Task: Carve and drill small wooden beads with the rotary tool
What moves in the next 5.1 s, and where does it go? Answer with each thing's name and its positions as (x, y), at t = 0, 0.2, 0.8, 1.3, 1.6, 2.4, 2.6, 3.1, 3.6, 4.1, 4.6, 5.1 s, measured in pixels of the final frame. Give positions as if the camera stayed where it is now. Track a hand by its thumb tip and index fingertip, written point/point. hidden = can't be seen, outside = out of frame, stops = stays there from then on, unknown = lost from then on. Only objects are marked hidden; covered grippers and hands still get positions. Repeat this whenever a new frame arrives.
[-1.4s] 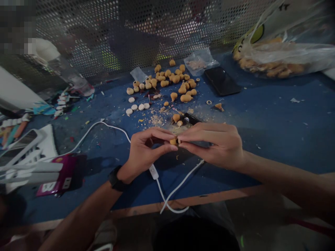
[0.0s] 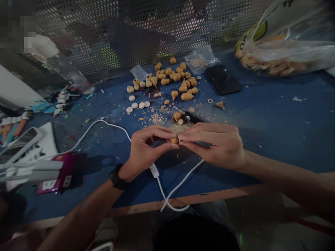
left hand: (183, 149)/(175, 140) (182, 149)/(175, 140) (183, 152)/(175, 140) (184, 154)/(178, 142) (185, 153)/(177, 143) (176, 147)/(178, 133) (174, 147)/(177, 128) (185, 158)/(180, 131) (181, 152)/(185, 142) (186, 156)/(191, 152) (184, 157)/(192, 156) (181, 152)/(176, 136)
right hand: (183, 143)/(178, 146) (182, 143)/(177, 146) (183, 144)/(178, 148) (182, 146)/(178, 150) (182, 145)/(178, 150) (181, 145)/(180, 144) (181, 145)/(179, 145) (186, 148)/(179, 149) (176, 161)/(175, 138) (177, 163)/(166, 134) (179, 166)/(168, 136) (183, 145)/(177, 143)

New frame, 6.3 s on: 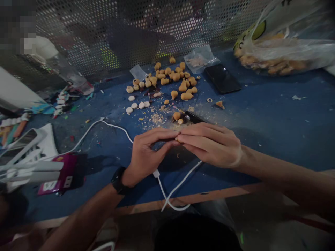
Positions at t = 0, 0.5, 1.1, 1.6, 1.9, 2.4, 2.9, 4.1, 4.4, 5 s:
small tan gourd-shaped bead with a hole: (179, 139) (181, 140) (182, 135) (185, 131) (185, 133) (185, 133) (186, 132) (185, 139) stops
tiny pale wooden plug: hidden (177, 139) (176, 137) (160, 128) stops
small hollow wooden bead tip: hidden hidden hidden hidden hidden hidden hidden (184, 121) (182, 133) (172, 142)
left hand: (181, 142)/(182, 138) (180, 143)/(181, 141) (178, 141)/(178, 138) (161, 129)/(163, 130) (161, 133)/(163, 135) (164, 144)/(162, 145) (158, 168)/(157, 168) (158, 171)/(154, 167) (170, 151)/(169, 142) (175, 147)/(175, 141)
right hand: (183, 143)/(178, 143) (184, 144)/(177, 148) (181, 141)/(177, 137) (188, 133)/(182, 126) (189, 135)/(183, 128) (188, 135)/(182, 129) (188, 134)/(182, 128) (185, 124)/(182, 120) (182, 137)/(180, 130) (182, 132)/(189, 130)

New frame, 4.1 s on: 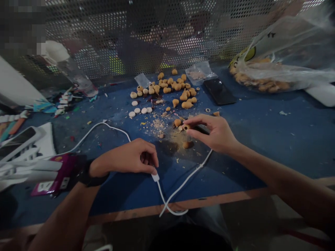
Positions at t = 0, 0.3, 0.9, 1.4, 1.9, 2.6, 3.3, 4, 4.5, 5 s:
small hollow wooden bead tip: (186, 128) (184, 138) (175, 146) (163, 132) (162, 130) (168, 118) (168, 119) (166, 114) (167, 117) (169, 118)
black rotary tool with white cord: (199, 129) (199, 129) (199, 129) (197, 121) (166, 167) (163, 176) (202, 119) (202, 123) (201, 126) (201, 127)
left hand: (159, 174)/(155, 170) (172, 155)/(172, 146) (177, 151)/(177, 145) (167, 135)/(166, 130) (165, 133)/(164, 127) (173, 122)/(170, 117) (171, 122)/(172, 115) (165, 113)/(167, 111) (169, 117)/(167, 115) (171, 120)/(170, 117)
right hand: (187, 131)/(184, 126) (185, 142)/(183, 136) (184, 137)/(191, 136) (191, 126)/(188, 120) (157, 175)/(162, 175) (160, 189)/(160, 178) (194, 121)/(190, 114) (197, 126)/(188, 116) (196, 128)/(187, 118) (195, 128)/(186, 119)

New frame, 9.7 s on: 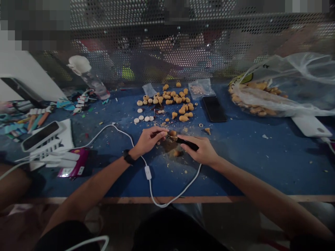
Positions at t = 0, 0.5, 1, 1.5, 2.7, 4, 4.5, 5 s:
black rotary tool with white cord: (188, 144) (187, 144) (189, 143) (189, 141) (189, 142) (187, 137) (189, 137) (189, 139)

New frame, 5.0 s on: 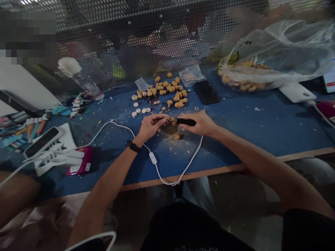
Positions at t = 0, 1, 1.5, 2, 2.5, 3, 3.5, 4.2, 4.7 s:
small hollow wooden bead tip: (166, 119) (168, 120) (168, 119) (168, 120) (167, 121) (160, 115) (157, 115) stops
black rotary tool with white cord: (186, 122) (187, 122) (187, 122) (188, 122) (187, 122) (192, 110) (185, 117) (176, 121) (180, 119)
left hand: (167, 120)/(168, 117) (168, 120)/(168, 117) (168, 120)/(169, 118) (168, 120)/(169, 118) (169, 120)/(169, 118) (160, 112)/(163, 113) (156, 110)/(160, 112) (153, 108)/(157, 111) (156, 110)/(157, 111)
right hand: (181, 124)/(177, 118) (181, 125)/(177, 119) (182, 125)/(178, 119) (182, 125)/(178, 119) (181, 125)/(178, 120) (187, 115)/(181, 105) (177, 109)/(173, 104) (172, 125)/(167, 116) (173, 122)/(170, 117)

